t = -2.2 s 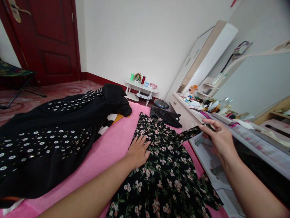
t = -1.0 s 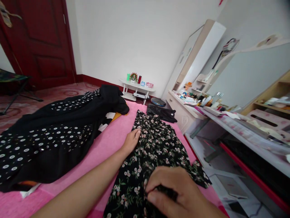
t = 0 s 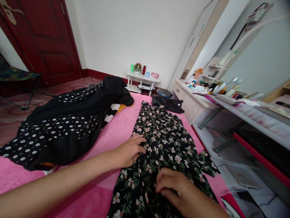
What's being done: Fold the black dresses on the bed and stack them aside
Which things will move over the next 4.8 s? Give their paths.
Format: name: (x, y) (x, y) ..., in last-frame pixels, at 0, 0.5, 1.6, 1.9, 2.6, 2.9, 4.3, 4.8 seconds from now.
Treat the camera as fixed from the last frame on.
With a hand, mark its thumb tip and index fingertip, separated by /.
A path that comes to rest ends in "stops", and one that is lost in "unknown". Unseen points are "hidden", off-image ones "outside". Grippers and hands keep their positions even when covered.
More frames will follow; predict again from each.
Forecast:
black floral dress: (161, 151) (161, 150) (159, 148) (161, 147) (158, 157) (159, 148) (165, 139) (165, 139)
left hand: (137, 155)/(147, 155) (140, 197)/(142, 200) (139, 161)/(140, 154) (141, 166)/(147, 161) (147, 150)/(149, 142) (139, 182)/(147, 184) (148, 122)/(150, 120) (150, 110)/(148, 106)
right hand: (166, 192)/(157, 198) (162, 188)/(159, 195) (157, 172)/(155, 156) (159, 172)/(148, 167) (156, 146)/(155, 145) (157, 155)/(153, 157) (144, 148)/(140, 139) (142, 150)/(141, 136)

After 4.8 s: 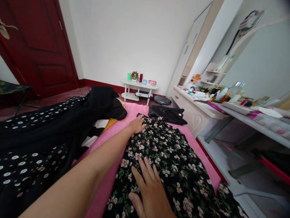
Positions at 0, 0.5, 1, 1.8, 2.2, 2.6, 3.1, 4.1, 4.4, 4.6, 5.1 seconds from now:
black floral dress: (165, 160) (165, 160) (165, 191) outside (161, 197) (158, 201) (151, 210) (147, 175) (150, 165) (152, 162) (153, 161)
left hand: (146, 125)/(144, 119) (155, 147)/(155, 139) (154, 159)/(155, 148) (161, 193)/(171, 188) (153, 162)/(156, 145) (151, 132)/(150, 133) (158, 105)/(155, 105) (148, 137)/(149, 130) (150, 140)/(151, 134) stops
right hand: (132, 195)/(131, 169) (140, 185)/(136, 175) (239, 205)/(219, 182) (214, 208)/(199, 162) outside outside outside (172, 174)/(171, 175) (172, 133)/(172, 135) (163, 124)/(166, 127) (170, 125)/(169, 124)

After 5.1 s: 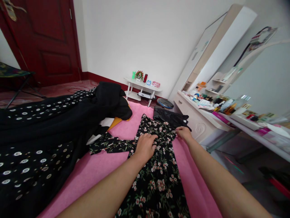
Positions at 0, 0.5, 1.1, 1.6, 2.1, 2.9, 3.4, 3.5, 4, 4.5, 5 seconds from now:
black floral dress: (156, 167) (155, 168) (155, 170) (154, 201) (160, 201) (155, 169) (154, 170) (154, 189) (154, 189) (147, 194) (152, 210)
left hand: (155, 146)/(158, 138) (156, 140)/(156, 137) (151, 139)/(154, 138) (152, 141)/(153, 133) (159, 177)/(154, 154) (160, 174)/(154, 149) (161, 172)/(152, 150) (159, 170)/(152, 150) (148, 160)/(152, 154) (110, 151)/(114, 144) (119, 140)/(111, 135)
right hand: (175, 131)/(174, 129) (173, 131)/(173, 132) (162, 128)/(160, 124) (159, 141)/(160, 133) (158, 132)/(155, 130) (153, 127)/(153, 125) (150, 128)/(147, 122) (150, 129)/(149, 123) (158, 145)/(163, 137) stops

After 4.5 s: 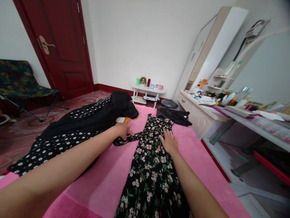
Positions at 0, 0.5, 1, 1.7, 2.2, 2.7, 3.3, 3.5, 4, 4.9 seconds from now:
black floral dress: (152, 163) (153, 164) (158, 164) (158, 167) (160, 163) (159, 162) (160, 163) (162, 162) (158, 176) (158, 176)
left hand: (124, 139)/(127, 135) (131, 128)/(125, 126) (145, 137)/(140, 135) (164, 155)/(158, 150) (162, 152)/(159, 152) (161, 150)/(160, 153) (158, 150)/(160, 148) (160, 152)/(162, 148) (162, 155)/(163, 144) (131, 207)/(150, 189)
right hand: (160, 135)/(164, 130) (161, 135)/(165, 130) (163, 134)/(165, 130) (166, 133)/(164, 133) (167, 133)/(163, 131) (162, 129)/(159, 128) (168, 133)/(166, 131) (164, 129)/(163, 128) (163, 131)/(165, 126) outside

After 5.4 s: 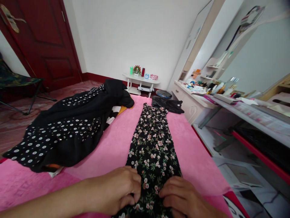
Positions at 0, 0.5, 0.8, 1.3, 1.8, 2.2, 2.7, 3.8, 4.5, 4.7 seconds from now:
black floral dress: (152, 157) (154, 152) (154, 152) (154, 149) (154, 151) (151, 138) (151, 139) (151, 136) (153, 124) (162, 97)
left hand: (134, 203)/(136, 209) (115, 176)/(139, 170) (125, 183)/(147, 185) (135, 178)/(145, 185) (146, 151)/(145, 155) (143, 121)/(140, 115) (153, 127)/(154, 120) (144, 115)/(139, 109) (151, 97)/(148, 94) (150, 92)/(149, 90)
right hand: (172, 203)/(164, 209) (187, 192)/(174, 181) (186, 193)/(172, 184) (167, 187)/(157, 183) (171, 164)/(162, 161) (164, 125)/(167, 121) (155, 125)/(153, 119) (166, 119)/(169, 115) (167, 107)/(168, 105) (180, 100)/(182, 95)

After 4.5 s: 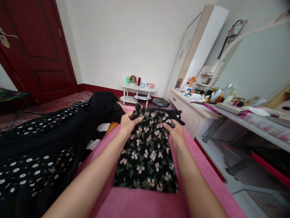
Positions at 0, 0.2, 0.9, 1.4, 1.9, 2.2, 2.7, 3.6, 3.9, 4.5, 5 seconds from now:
black floral dress: (147, 151) (156, 116) (153, 165) (153, 166) (152, 170) (152, 170) (156, 169) (157, 165) stops
left hand: (144, 113)/(140, 109) (141, 109)/(140, 106) (150, 146)/(155, 140) (151, 147)/(150, 136) (150, 156)/(148, 142) (139, 198)/(144, 173) (143, 187)/(145, 191) (152, 165)/(154, 162) (153, 165)/(153, 164) (153, 161)/(155, 157) (153, 167)/(154, 164)
right hand: (164, 124)/(166, 121) (181, 117)/(183, 110) (170, 135)/(167, 130) (156, 141)/(156, 138) (154, 151)/(155, 141) (163, 186)/(159, 165) (174, 180)/(170, 180) (169, 157)/(166, 158) (162, 157)/(162, 157) (163, 154)/(164, 154) (162, 155)/(163, 158)

